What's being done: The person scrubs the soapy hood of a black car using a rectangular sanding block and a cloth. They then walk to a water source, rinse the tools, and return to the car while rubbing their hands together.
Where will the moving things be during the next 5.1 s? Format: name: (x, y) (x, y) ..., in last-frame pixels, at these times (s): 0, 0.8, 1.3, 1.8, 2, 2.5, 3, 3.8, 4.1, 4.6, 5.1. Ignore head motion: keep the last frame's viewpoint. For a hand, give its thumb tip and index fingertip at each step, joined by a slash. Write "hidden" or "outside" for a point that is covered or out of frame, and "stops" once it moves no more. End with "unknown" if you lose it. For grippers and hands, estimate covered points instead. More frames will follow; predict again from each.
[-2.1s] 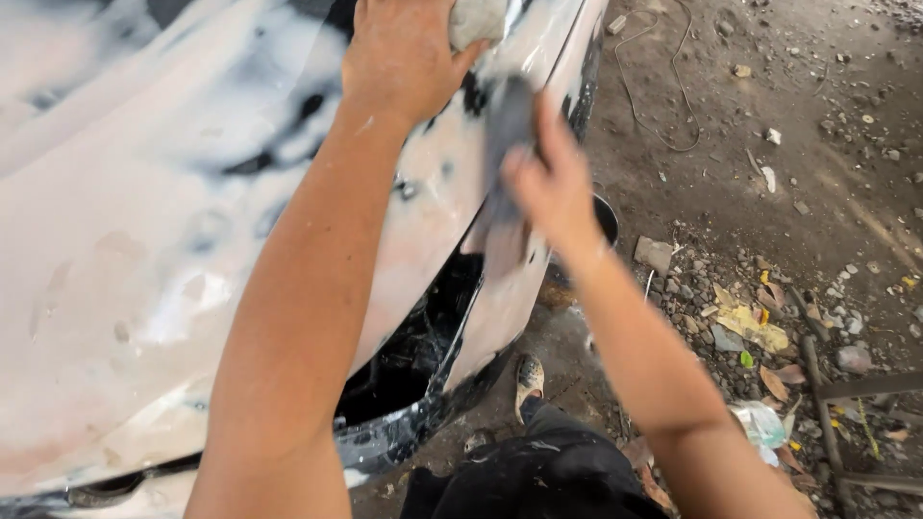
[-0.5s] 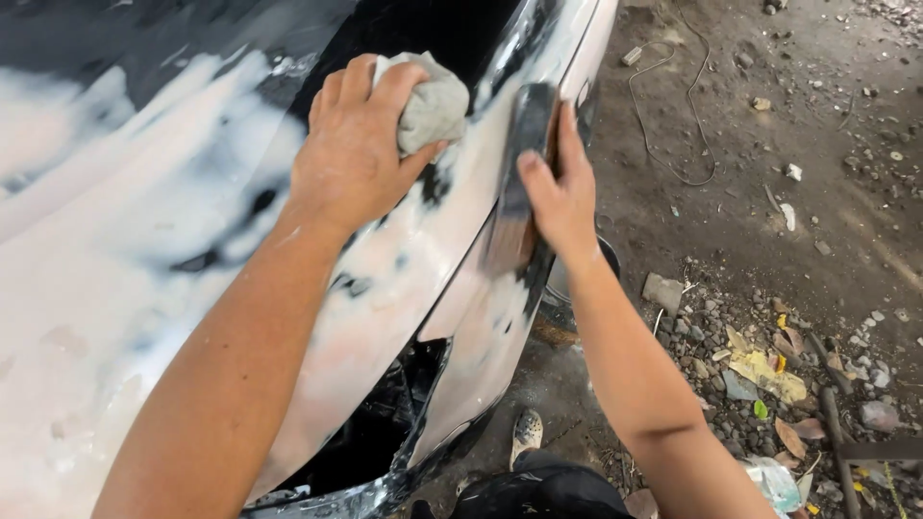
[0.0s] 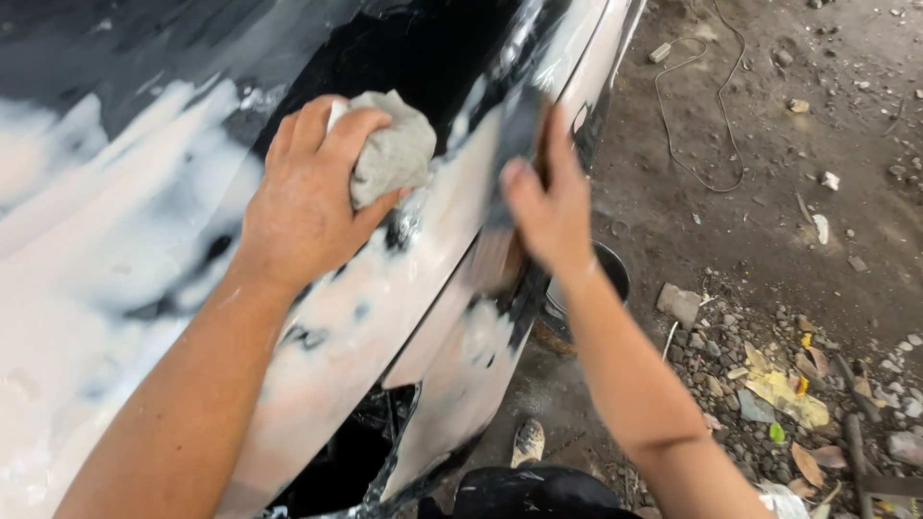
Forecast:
rectangular sanding block: (509, 185) (562, 104) (544, 156) (602, 23) (575, 48) (592, 33) outside (612, 30) (528, 200) (680, 403) (692, 512)
light grey cloth: (389, 147) (454, 143) outside outside outside outside outside outside outside (315, 410) (340, 410)
left hand: (400, 193)/(383, 119) (474, 168)/(451, 117) (557, 7)/outside outside outside outside outside outside outside (283, 425)/(310, 403) (301, 409)/(291, 415)
right hand: (506, 173)/(550, 108) (567, 79)/(601, 33) (562, 130)/(598, 64) outside (582, 17)/outside (607, 18)/outside outside outside (530, 185)/(561, 110) (678, 380)/(709, 368) outside/(682, 510)

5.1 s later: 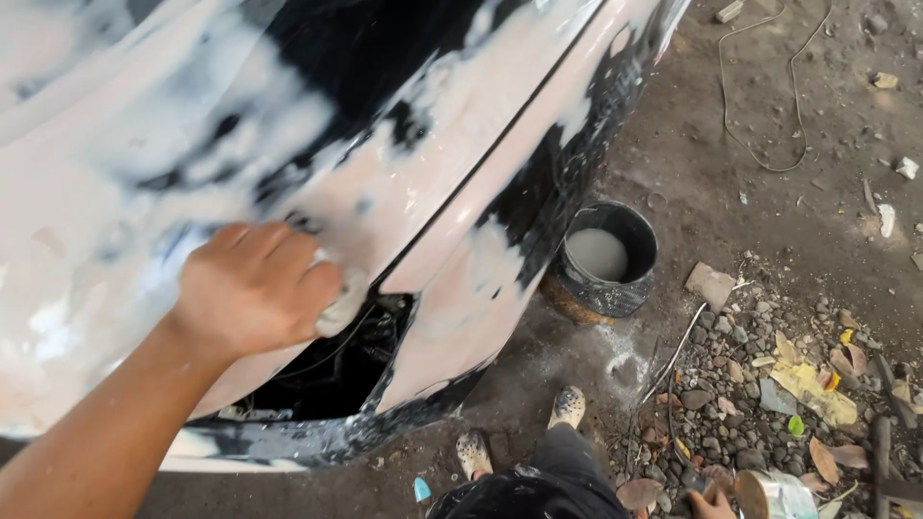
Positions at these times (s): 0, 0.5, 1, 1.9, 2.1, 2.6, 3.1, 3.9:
rectangular sanding block: (695, 486) (717, 377) (728, 342) (719, 352) (731, 356) (741, 342) (705, 261) (594, 288)
light grey cloth: (340, 298) (619, 4) (483, 119) (144, 405) (386, 240) (614, 288) (639, 235) (609, 233)
left hand: (303, 292)/(291, 292) (621, 8)/outside outside (171, 373)/(89, 403) (402, 233)/(351, 231) (633, 294)/(604, 273) (644, 230)/(625, 240) (600, 273)/(583, 288)
right hand: (679, 498)/(685, 484) (717, 374)/(738, 362) (714, 334)/(721, 306) (703, 343)/(712, 312) (724, 357)/(737, 327) (743, 343)/(782, 300) (703, 255)/(697, 239) (600, 248)/(596, 236)

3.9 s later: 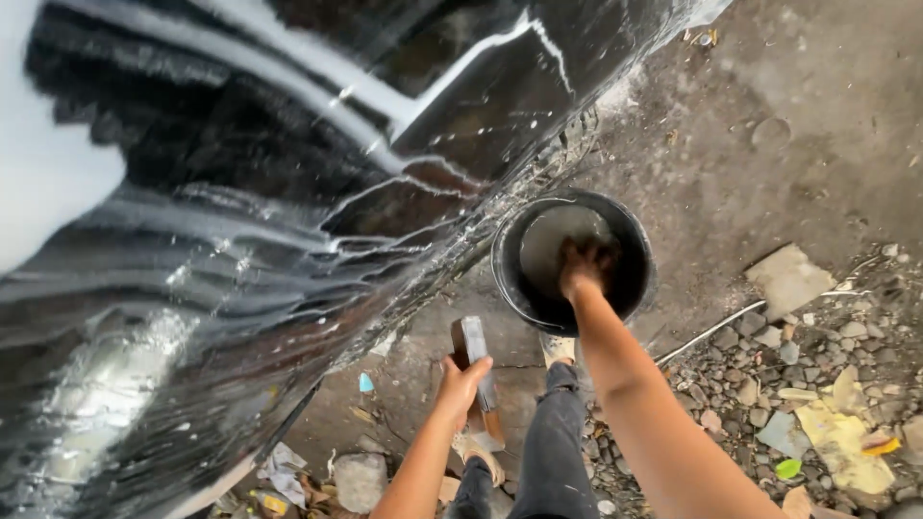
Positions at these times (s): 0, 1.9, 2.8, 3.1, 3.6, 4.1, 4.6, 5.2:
rectangular sanding block: (476, 372) hidden outside outside outside outside outside (421, 476)
light grey cloth: (584, 248) outside hidden outside outside (375, 242) (389, 338) (391, 447)
right hand: (553, 274)/(565, 244) outside unknown

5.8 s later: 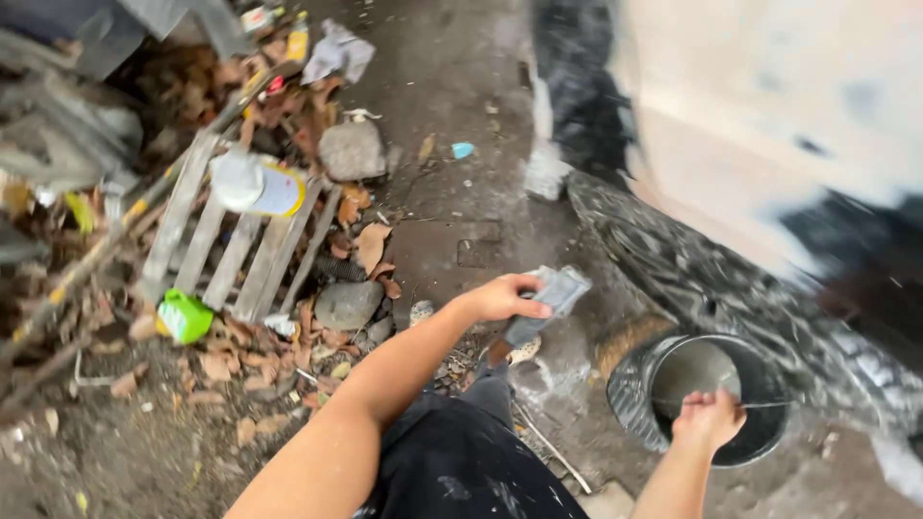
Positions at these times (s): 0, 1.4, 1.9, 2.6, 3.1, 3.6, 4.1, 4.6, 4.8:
rectangular sanding block: (538, 311) outside outside outside outside outside outside outside outside
light grey cloth: (567, 284) outside outside outside outside outside outside outside outside
black bucket with wire handle: (707, 398) (352, 17) outside outside outside outside outside outside outside
left hand: (546, 312)/(548, 296) outside outside outside outside outside outside outside outside
right hand: (718, 382)/(724, 387) outside outside outside outside outside outside outside outside

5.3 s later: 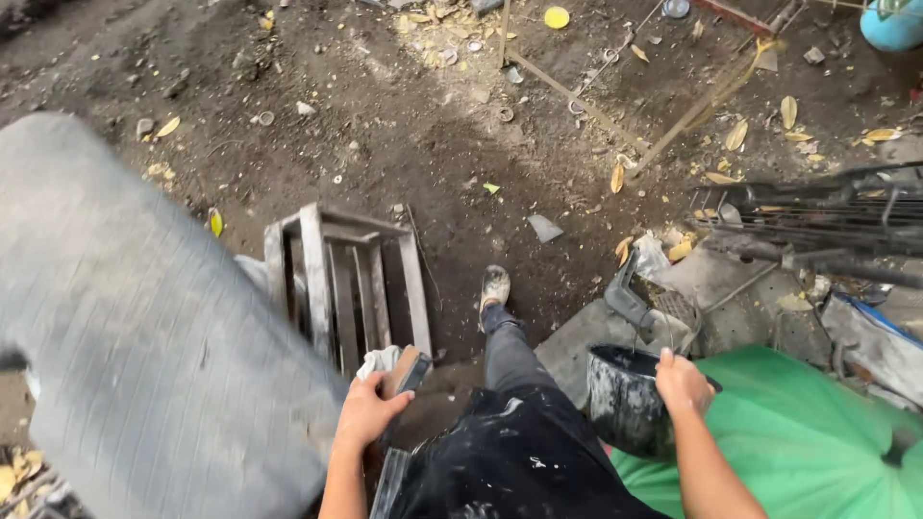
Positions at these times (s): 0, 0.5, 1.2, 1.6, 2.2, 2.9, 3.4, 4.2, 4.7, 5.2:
rectangular sanding block: (405, 381) (348, 277) (252, 56) outside outside outside outside outside outside outside
light grey cloth: (378, 362) (320, 272) (229, 45) outside outside outside outside outside outside outside
black bucket with wire handle: (639, 399) (630, 151) (508, 125) outside outside outside outside outside outside outside
left hand: (407, 403)/(380, 380) (353, 272)/(326, 276) (255, 42)/(238, 53) outside outside outside outside outside outside outside
right hand: (662, 354)/(661, 368) (665, 115)/(659, 144) (521, 127)/(528, 149) outside outside outside outside outside outside outside

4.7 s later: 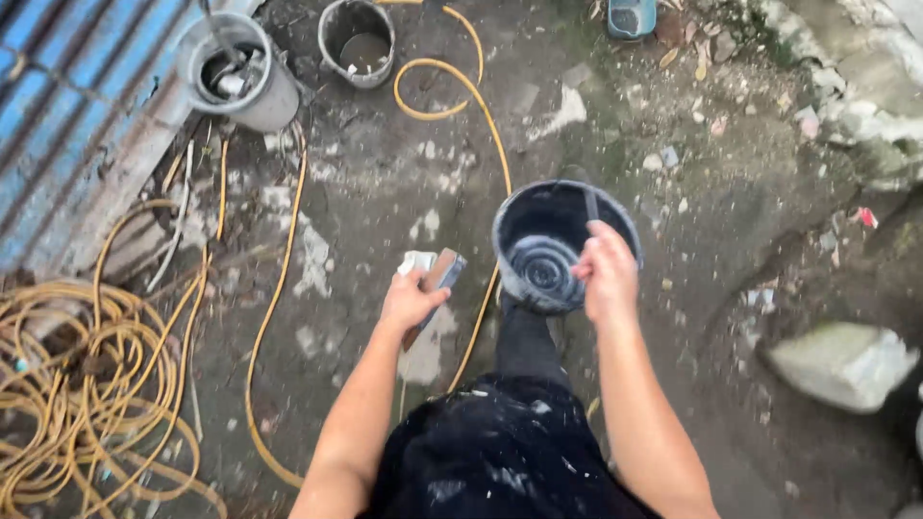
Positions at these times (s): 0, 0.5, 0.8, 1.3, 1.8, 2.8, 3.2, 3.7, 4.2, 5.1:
rectangular sanding block: (436, 288) (448, 138) (460, 40) outside outside outside outside outside outside outside
light grey cloth: (417, 264) (423, 108) (429, 5) outside outside outside stops
black bucket with wire handle: (562, 247) (530, 48) (479, 10) outside stops
left hand: (444, 311)/(421, 293) (462, 122)/(434, 129) (468, 27)/(445, 40) outside/(455, 7) outside outside outside outside outside outside
right hand: (595, 254)/(591, 237) (536, 60)/(530, 61) (491, 29)/(490, 36) outside outside outside outside outside outside outside

